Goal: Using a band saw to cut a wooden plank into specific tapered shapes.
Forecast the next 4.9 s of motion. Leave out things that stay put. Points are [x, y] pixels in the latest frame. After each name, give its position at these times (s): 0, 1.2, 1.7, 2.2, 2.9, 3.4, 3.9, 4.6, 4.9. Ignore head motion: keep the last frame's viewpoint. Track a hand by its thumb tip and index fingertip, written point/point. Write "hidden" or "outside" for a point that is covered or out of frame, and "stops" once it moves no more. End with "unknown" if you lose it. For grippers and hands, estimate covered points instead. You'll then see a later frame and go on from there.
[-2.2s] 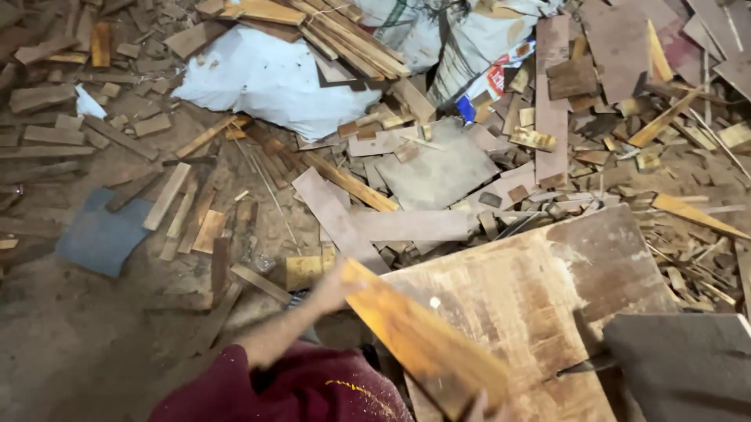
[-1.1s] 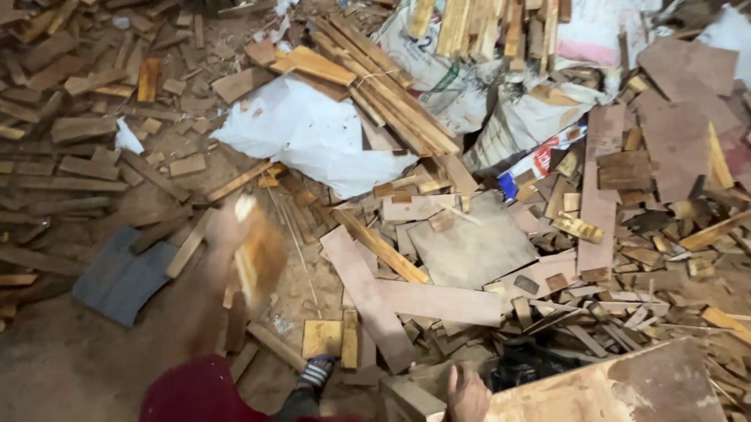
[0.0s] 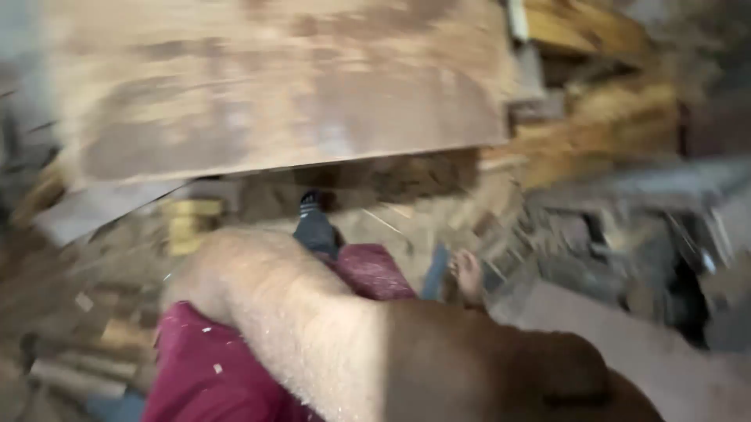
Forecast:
long yellow plank with dark knots: [593, 127] [580, 8] [347, 103] [213, 140] [260, 201] [252, 230] [245, 199] [243, 196] [243, 189]
left hand: [494, 180]/[510, 154] [516, 21]/[501, 31] [205, 205]/[215, 203] [63, 209]/[7, 231] [181, 111]/[136, 78] [208, 155]/[159, 116] [221, 129]/[179, 84] [221, 118]/[179, 74] [221, 110]/[181, 68]
right hand: [466, 277]/[468, 273] [587, 181]/[582, 176] [495, 121]/[510, 104] [399, 113]/[423, 90] [395, 311]/[382, 302] [360, 365]/[350, 348] [319, 336]/[322, 317] [314, 331]/[326, 302] [317, 323]/[327, 297]

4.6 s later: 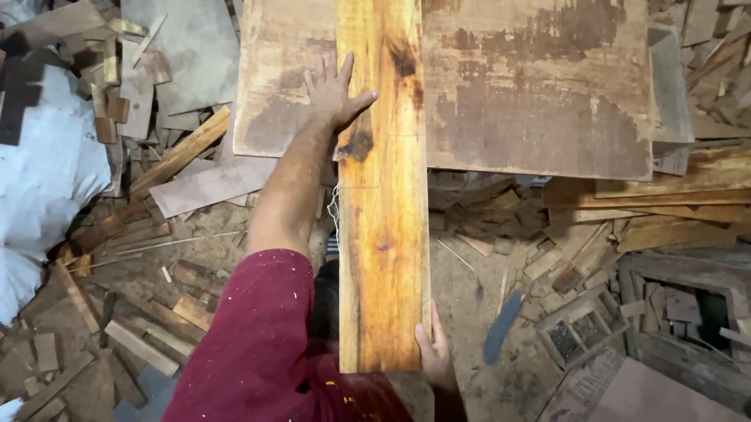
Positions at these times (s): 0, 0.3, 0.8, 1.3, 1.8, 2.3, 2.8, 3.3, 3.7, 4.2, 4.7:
long yellow plank with dark knots: [383, 170] [383, 165] [386, 177] [386, 173] [385, 153] [395, 155] [417, 156] [421, 153] [424, 161] [423, 143] [424, 117]
left hand: [375, 97]/[349, 52] [376, 90]/[351, 48] [378, 101]/[350, 59] [378, 98]/[351, 55] [377, 79]/[351, 36] [382, 80]/[353, 37] [398, 85]/[364, 47] [400, 80]/[366, 44] [402, 87]/[368, 51] [401, 67]/[368, 31] [401, 42]/[368, 7]
right hand: [418, 326]/[429, 300] [422, 318]/[432, 295] [424, 332]/[434, 307] [424, 327]/[436, 303] [426, 305]/[434, 284] [441, 310]/[449, 288] [478, 303]/[482, 281] [487, 295]/[489, 273] [492, 304]/[494, 284] [492, 284]/[494, 264] [490, 259]/[493, 241]

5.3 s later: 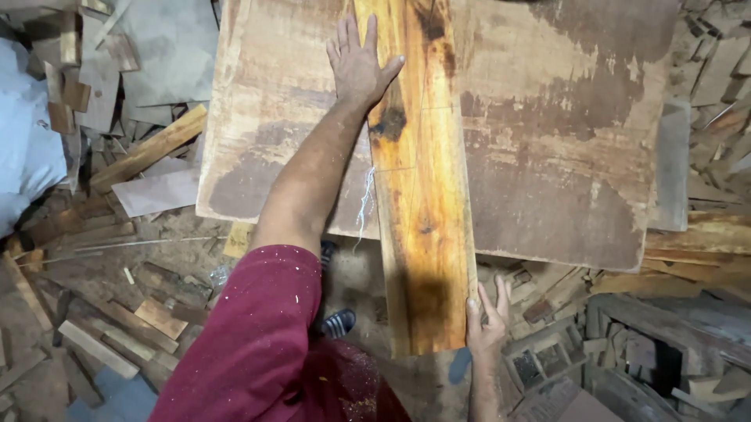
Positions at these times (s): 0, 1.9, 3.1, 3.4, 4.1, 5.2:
long yellow plank with dark knots: [418, 147] [433, 64] [525, 420] [363, 378] [368, 291] [363, 259]
left hand: [401, 60]/[369, 15] outside [427, 393]/[451, 362] [388, 390]/[401, 369] [359, 209]/[321, 162] [368, 177]/[338, 126]
right hand: [470, 300]/[479, 284] [483, 204]/[490, 192] unknown

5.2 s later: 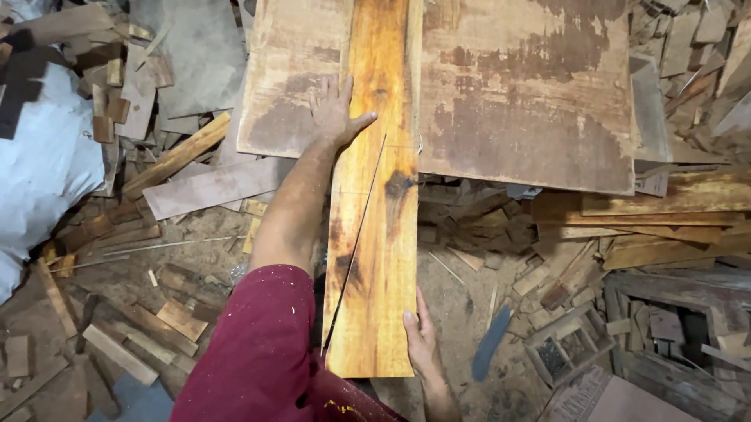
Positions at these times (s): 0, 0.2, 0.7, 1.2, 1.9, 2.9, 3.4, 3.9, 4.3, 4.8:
long yellow plank with dark knots: [375, 188] [376, 184] [379, 166] [380, 179] [386, 183] [391, 185] [391, 182] [392, 165] [401, 169] [412, 167]
left hand: [375, 118]/[347, 76] [375, 114]/[347, 73] [377, 97]/[349, 57] [377, 109]/[349, 68] [380, 115]/[352, 74] [385, 116]/[355, 76] [385, 115]/[356, 75] [386, 95]/[356, 57] [384, 102]/[361, 67] [392, 98]/[366, 65]
right hand: [407, 312]/[415, 288] [407, 308]/[416, 284] [411, 289]/[418, 268] [414, 303]/[421, 281] [422, 305]/[427, 284] [431, 306]/[436, 284] [431, 305]/[435, 284] [431, 283]/[434, 262] [448, 288]/[451, 267] [465, 279]/[467, 260]

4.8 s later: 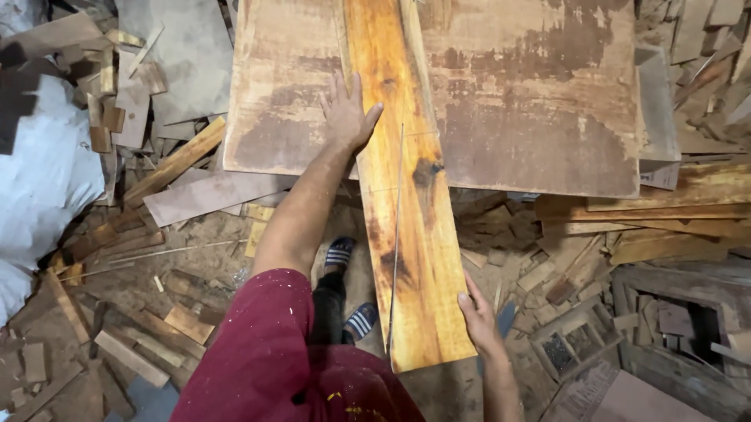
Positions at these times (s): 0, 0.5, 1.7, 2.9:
long yellow plank with dark knots: [402, 178] [408, 172] [412, 124] [414, 122]
left hand: [380, 107]/[352, 73] [385, 100]/[356, 68] [387, 53]/[359, 21] [389, 54]/[360, 22]
right hand: [459, 293]/[462, 271] [471, 283]/[472, 262] [474, 234]/[475, 215] [478, 232]/[479, 214]

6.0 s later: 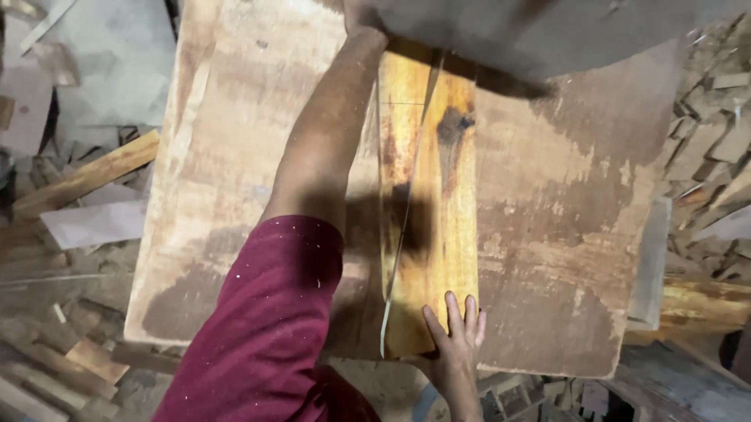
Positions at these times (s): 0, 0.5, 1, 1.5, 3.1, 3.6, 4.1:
long yellow plank with dark knots: [428, 152] [428, 147] [426, 148] [427, 152] outside [335, 231] [367, 327]
tapered orange wooden piece: hidden hidden hidden hidden [208, 390] outside [496, 272]
right hand: [404, 359]/[426, 309] [424, 303]/[456, 276] [434, 313]/[460, 290] [434, 312]/[461, 285] outside [522, 267]/[530, 261] [480, 327]/[524, 294]

